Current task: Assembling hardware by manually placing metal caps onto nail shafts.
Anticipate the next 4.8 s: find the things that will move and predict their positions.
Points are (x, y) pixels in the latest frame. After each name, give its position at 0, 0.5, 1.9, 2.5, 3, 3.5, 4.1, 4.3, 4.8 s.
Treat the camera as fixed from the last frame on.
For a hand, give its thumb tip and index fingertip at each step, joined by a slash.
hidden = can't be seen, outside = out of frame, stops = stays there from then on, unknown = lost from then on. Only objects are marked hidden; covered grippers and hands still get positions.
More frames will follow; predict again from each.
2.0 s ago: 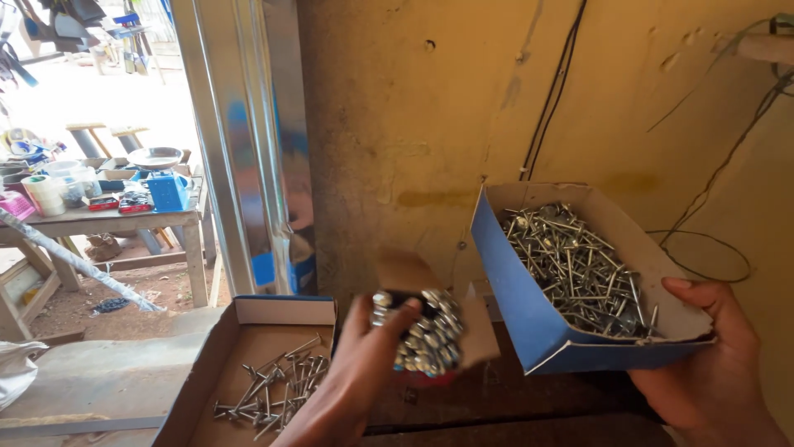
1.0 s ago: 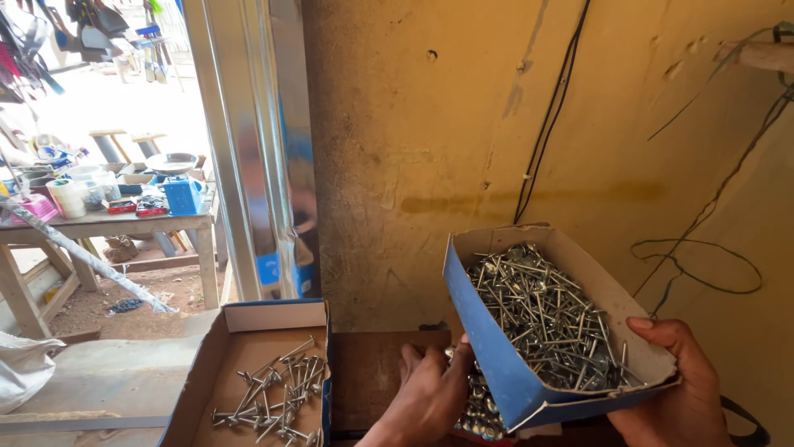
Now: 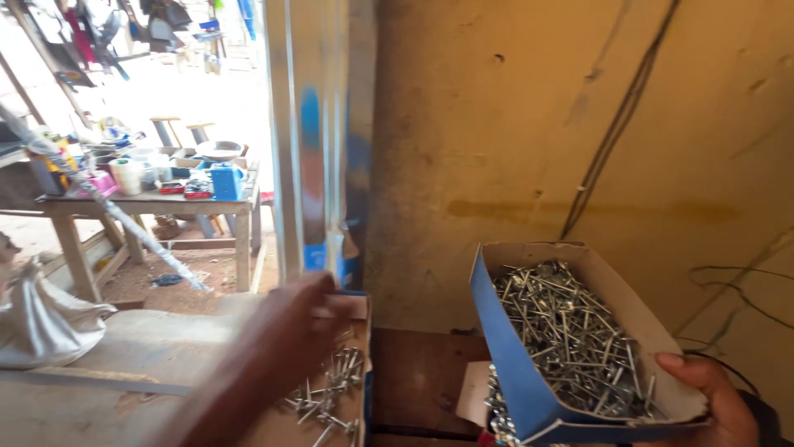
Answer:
deep blue box full of nails: (573, 345) (497, 338) (303, 376) (271, 377) (285, 374) stops
shallow blue box with few nails: (325, 379) (302, 381) (195, 376) (194, 375) (258, 363) (413, 319) (425, 335) (432, 327) (447, 333)
small red carton of shiny metal caps: (490, 410) (490, 410) (490, 410) (490, 410) (490, 410) (490, 410) (526, 421) (534, 423) (532, 438)
left hand: (354, 312)/(337, 310) (250, 349)/(245, 349) (120, 351)/(148, 336) (117, 368)/(146, 345) (202, 320)/(212, 304) (365, 265)/(362, 250) (378, 289)/(383, 277) (381, 288)/(380, 276) (399, 285)/(384, 278)
right hand: (673, 382)/(660, 354) (591, 342)/(560, 331) (377, 363)/(399, 345) (372, 365)/(385, 307) (393, 359)/(399, 327) (522, 348)/(510, 330) (497, 422)/(475, 399) (530, 397)/(517, 394) (503, 314)/(508, 267)

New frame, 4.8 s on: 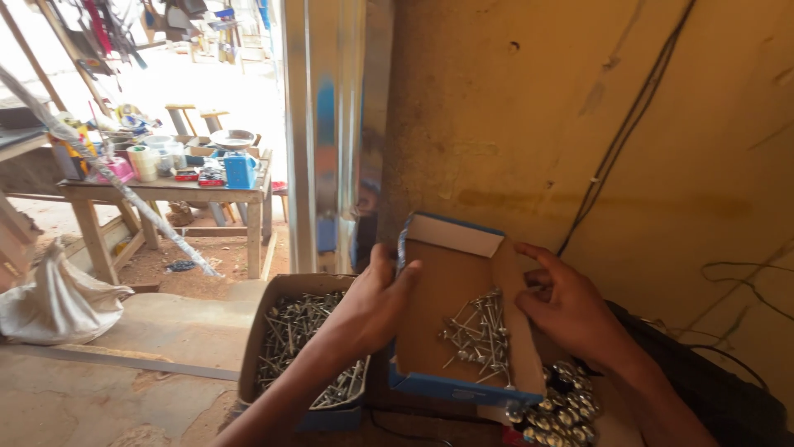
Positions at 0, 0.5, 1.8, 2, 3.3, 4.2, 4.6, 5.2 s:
shallow blue box with few nails: (462, 313) (447, 320) (432, 405) (442, 410) (428, 401) (446, 394) (446, 385) (446, 385)
left hand: (411, 263)/(394, 256) (407, 443)/(428, 433) (398, 295)/(392, 280) (400, 315)/(391, 294) (443, 288)/(442, 285) (496, 302)/(484, 293) (485, 308)/(480, 291) (450, 271)/(448, 269)
right hand: (515, 295)/(521, 248) (509, 302)/(511, 254) (497, 384)/(478, 306) (498, 387)/(487, 311) (492, 392)/(477, 317) (467, 345)/(468, 312) (472, 334)/(474, 303) (492, 329)/(487, 313)

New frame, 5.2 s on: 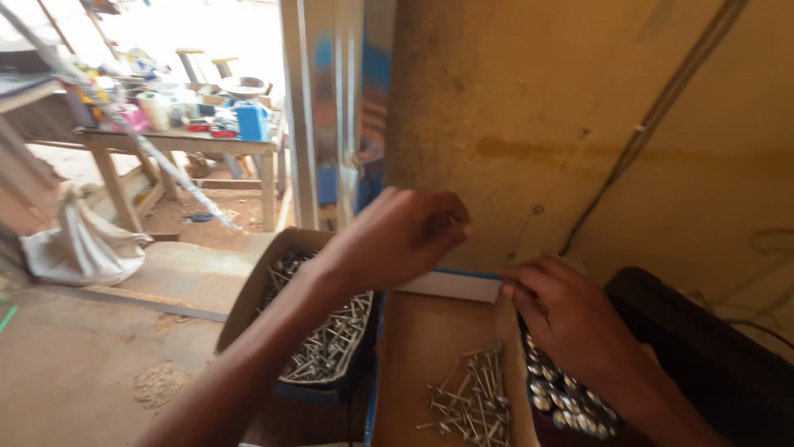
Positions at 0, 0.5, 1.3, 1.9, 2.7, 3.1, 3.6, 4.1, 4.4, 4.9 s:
capped metal nail: hidden hidden hidden hidden hidden hidden (490, 350) (510, 289) (467, 273) hidden
left hand: (464, 226)/(462, 224) (402, 264)/(386, 248) (414, 255)/(402, 244) (400, 245)/(397, 250) (424, 261)/(415, 260) (445, 282)/(438, 276) (466, 311)/(472, 307) (538, 309)/(527, 296) (474, 281)/(475, 295) (333, 269)/(331, 267)
right hand: (508, 292)/(504, 276) (507, 306)/(505, 274) (509, 296)/(513, 290) (537, 325)/(541, 316) (493, 355)/(492, 318) (498, 376)/(473, 344) (498, 353)/(490, 339) (519, 307)/(507, 286) (521, 304)/(517, 239) (481, 366)/(464, 336)

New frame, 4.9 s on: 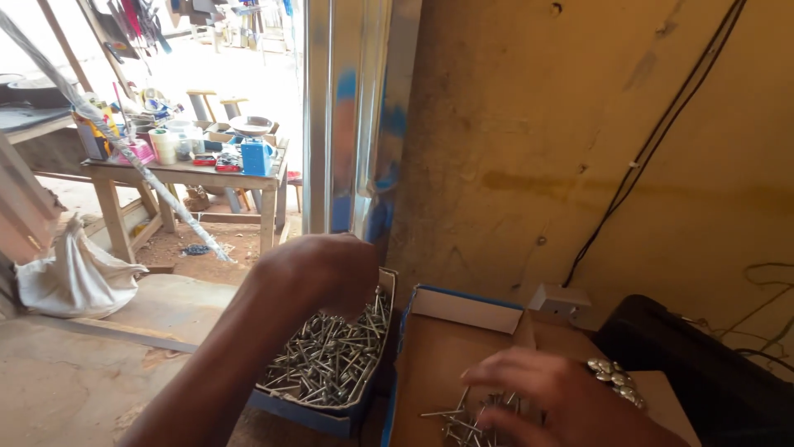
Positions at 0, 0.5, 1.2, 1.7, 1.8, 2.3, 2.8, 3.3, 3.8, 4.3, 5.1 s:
small bunch of capped nails: hidden hidden (506, 329) (498, 333) (497, 326) (480, 325) (391, 289) hidden hidden hidden hidden
left hand: (351, 303)/(348, 300) (447, 328)/(437, 319) (498, 365)/(519, 332) (504, 345)/(513, 338) (500, 347)/(515, 333) (488, 362)/(488, 347) (388, 317)/(404, 315) (416, 297)/(416, 301) (487, 290)/(471, 289) (488, 322)/(471, 323) (463, 330)/(470, 328)
right hand: (495, 405)/(477, 374) (488, 441)/(470, 415) (528, 358)/(515, 320) (522, 353)/(516, 319) (521, 348)/(521, 318) (504, 338)/(513, 328) (506, 346)/(503, 336) (495, 354)/(497, 338) (482, 361)/(485, 345) (484, 355)/(486, 336) (487, 401)/(480, 380)

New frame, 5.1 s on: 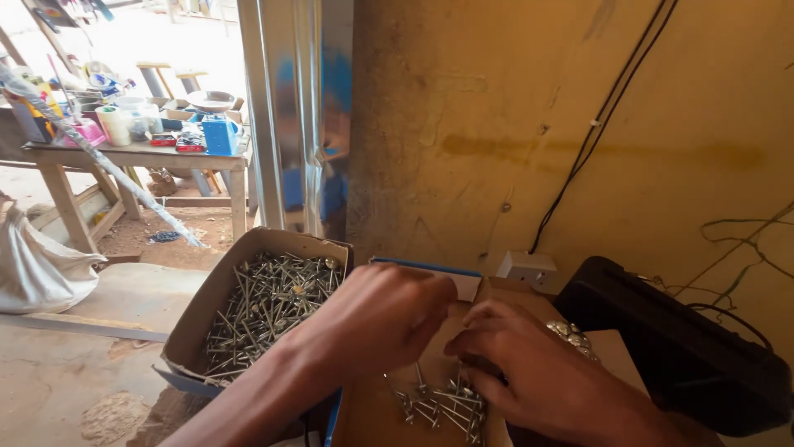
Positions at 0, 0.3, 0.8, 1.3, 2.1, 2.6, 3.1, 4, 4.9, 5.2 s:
capped metal nail: hidden (454, 366) (400, 269) hidden hidden hidden hidden hidden hidden hidden
capped metal nail: hidden hidden (475, 378) (464, 381) (477, 322) (464, 320) (383, 263) hidden hidden hidden
left hand: (434, 306)/(441, 303) (452, 310)/(443, 311) (386, 267)/(397, 267) (347, 257)/(329, 268) (370, 269)/(372, 260) (462, 336)/(455, 313) (379, 236)/(365, 252) (391, 256)/(387, 264) (396, 257)/(404, 253) (305, 227)/(318, 228)
right hand: (464, 378)/(455, 356) (474, 357)/(467, 343) (473, 326)/(475, 311) (468, 354)/(464, 338) (487, 316)/(488, 298) (480, 318)/(481, 303) (452, 371)/(447, 330) (465, 425)/(451, 409) (470, 347)/(470, 329) (452, 433)/(440, 404)

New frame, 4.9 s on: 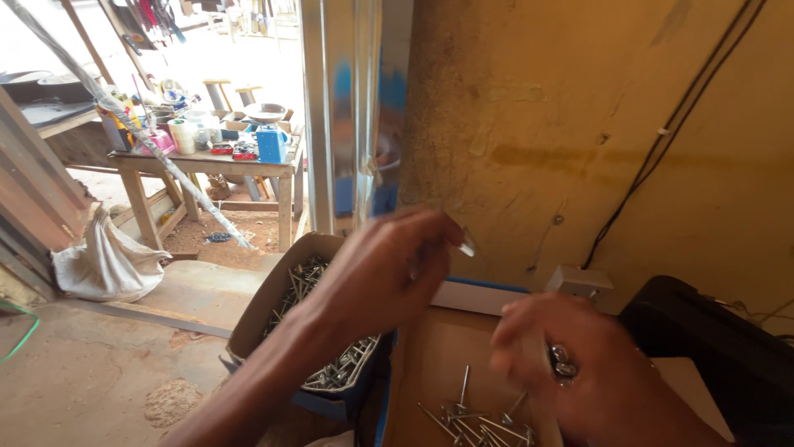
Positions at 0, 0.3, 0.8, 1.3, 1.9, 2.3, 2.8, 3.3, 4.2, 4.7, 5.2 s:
capped metal nail: hidden hidden hidden (506, 308) (523, 280) (530, 287) (529, 260) (521, 281) (536, 287) (493, 219) hidden
left hand: (444, 254)/(452, 250) (353, 223)/(365, 225) (412, 246)/(409, 262) (502, 299)/(499, 299) (499, 280)/(491, 277) (503, 298)/(502, 287) (501, 273)/(492, 274) (500, 259)/(492, 264) (516, 310)/(508, 304) (485, 248)/(481, 251) (355, 204)/(338, 214)
right hand: (516, 348)/(516, 330) (495, 435)/(482, 406) (504, 432)/(497, 417) (528, 332)/(517, 310) (566, 290)/(550, 279) (573, 279)/(552, 276) (567, 285)/(546, 270) (548, 304)/(531, 287) (573, 287)/(548, 290) (560, 297)/(531, 274) (546, 298)/(527, 292)

